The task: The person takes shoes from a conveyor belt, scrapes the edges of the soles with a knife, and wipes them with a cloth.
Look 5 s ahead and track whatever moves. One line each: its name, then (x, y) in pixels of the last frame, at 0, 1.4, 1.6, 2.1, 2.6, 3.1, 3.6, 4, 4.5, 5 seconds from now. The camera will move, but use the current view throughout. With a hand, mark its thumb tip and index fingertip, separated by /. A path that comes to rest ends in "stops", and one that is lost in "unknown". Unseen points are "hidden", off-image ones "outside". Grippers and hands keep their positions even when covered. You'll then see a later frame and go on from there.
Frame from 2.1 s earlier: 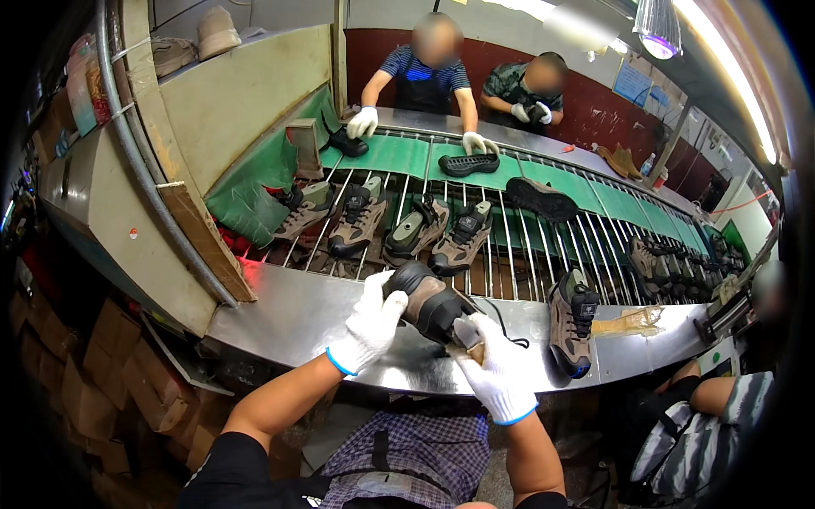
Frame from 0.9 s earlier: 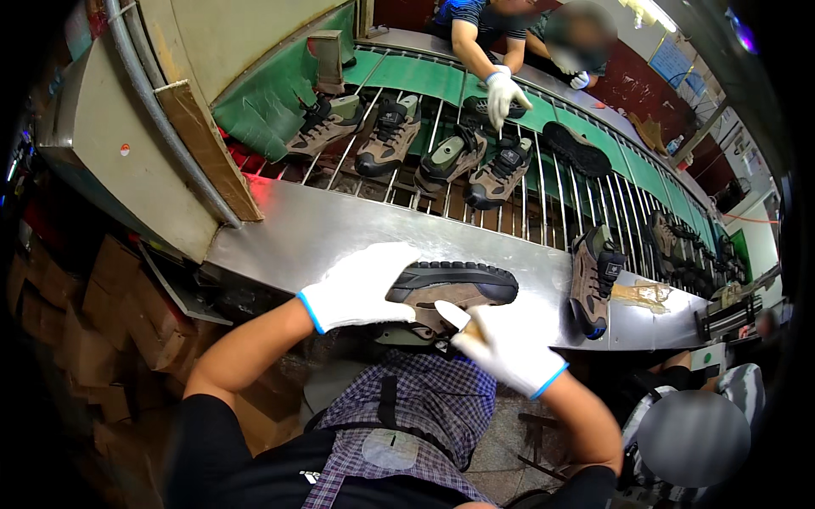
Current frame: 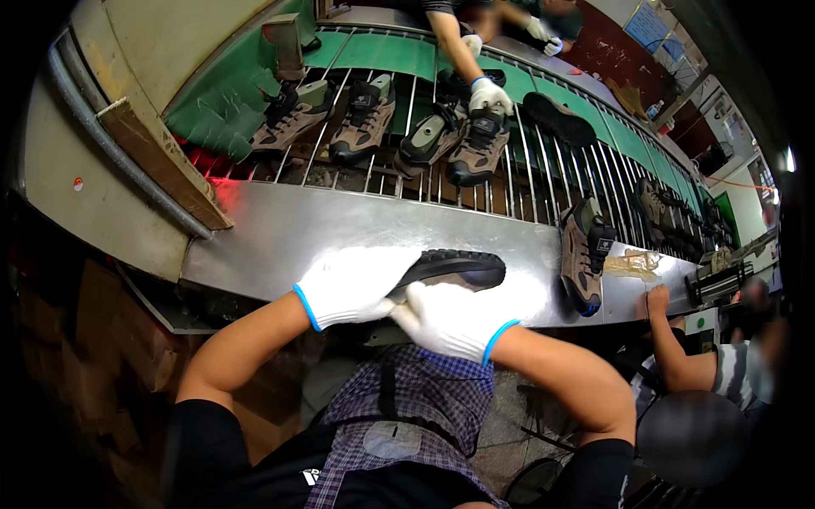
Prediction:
brown and black hiking shoe with sole: (446, 277) (411, 290) (409, 278) (407, 288) (394, 278) (454, 230) (464, 211) (502, 164) stops
wooden-handled knife: hidden (471, 295) (400, 295) (519, 259) (530, 283) stops
left hand: (400, 298)/(411, 256) (374, 336)/(344, 245) (372, 326)/(351, 247) (367, 329)/(315, 252) (359, 315)/(317, 274) (474, 258)/(441, 168) (452, 258)/(424, 185) (421, 287)/(423, 245) (452, 99)/(442, 69) (441, 70)/(433, 72)
right hand: (395, 316)/(424, 311) (465, 307)/(483, 296) (398, 311)/(422, 300) (507, 271)/(522, 263) (448, 295)/(467, 246) (501, 165)/(481, 148) (429, 277)/(471, 239) (497, 199)/(521, 187) (400, 194)/(405, 199) (400, 204)/(398, 190)

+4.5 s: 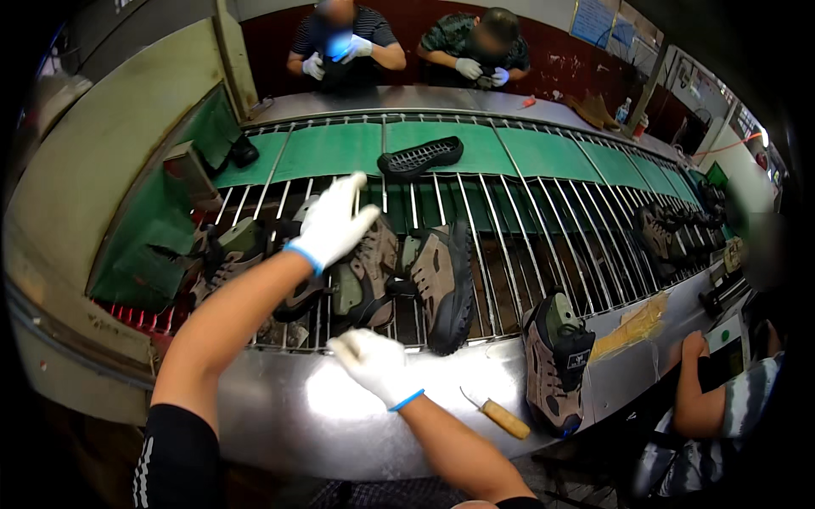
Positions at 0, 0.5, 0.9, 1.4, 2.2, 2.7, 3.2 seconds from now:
black rubber sole: (420, 157) (413, 160) (355, 186) (254, 434) (259, 421) (264, 421) (265, 481)
brown and black shoe upper on a last: (558, 363) (558, 363) (558, 363) (558, 363) (464, 417) (402, 473) (410, 491)
left hand: (372, 213)/(356, 177) (374, 159)/(367, 163) (279, 120)/(290, 123) (232, 377)/(228, 356) (237, 374)/(224, 353) (269, 368)/(268, 336) (256, 444)/(270, 435)
right hand: (332, 345)/(343, 344) (335, 355)/(331, 340) (334, 342)/(334, 334) (470, 381)/(497, 352) (513, 392)/(503, 378) (396, 505)/(400, 496) (398, 495)/(401, 477)

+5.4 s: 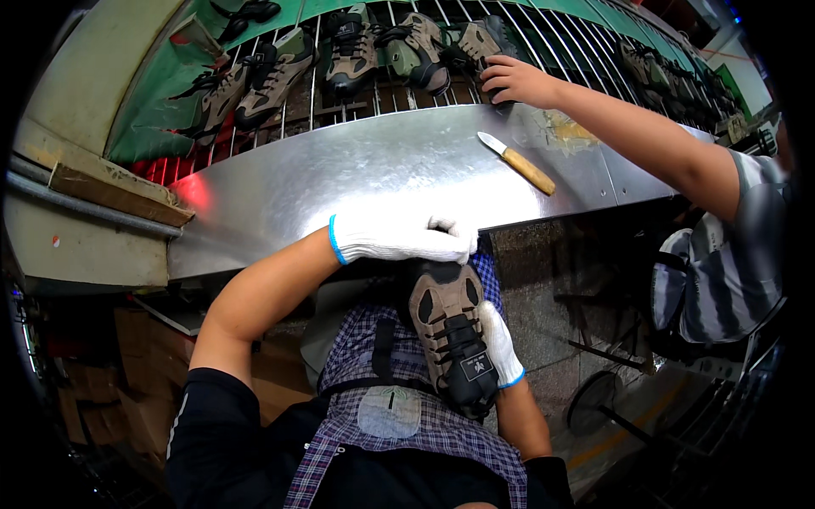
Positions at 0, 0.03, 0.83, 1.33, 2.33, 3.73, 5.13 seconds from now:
black rubber sole: hidden hidden (424, 240) (405, 247) (422, 254) (519, 281) (524, 253)
brown and black shoe upper on a last: (452, 336) (452, 336) (440, 335) (431, 342) (446, 341) (489, 343) (479, 330)
left hand: (463, 256)/(455, 263) (461, 257)/(454, 263) (397, 269)/(401, 255) (381, 280)/(381, 266) (371, 307)/(407, 276) (457, 298)/(498, 263) (438, 266)/(481, 226)
right hand: (480, 303)/(449, 297) (479, 304)/(449, 296) (461, 314)/(438, 302) (444, 311)/(421, 314) (463, 315)/(440, 306) (521, 322)/(476, 314) (520, 316)/(466, 307)

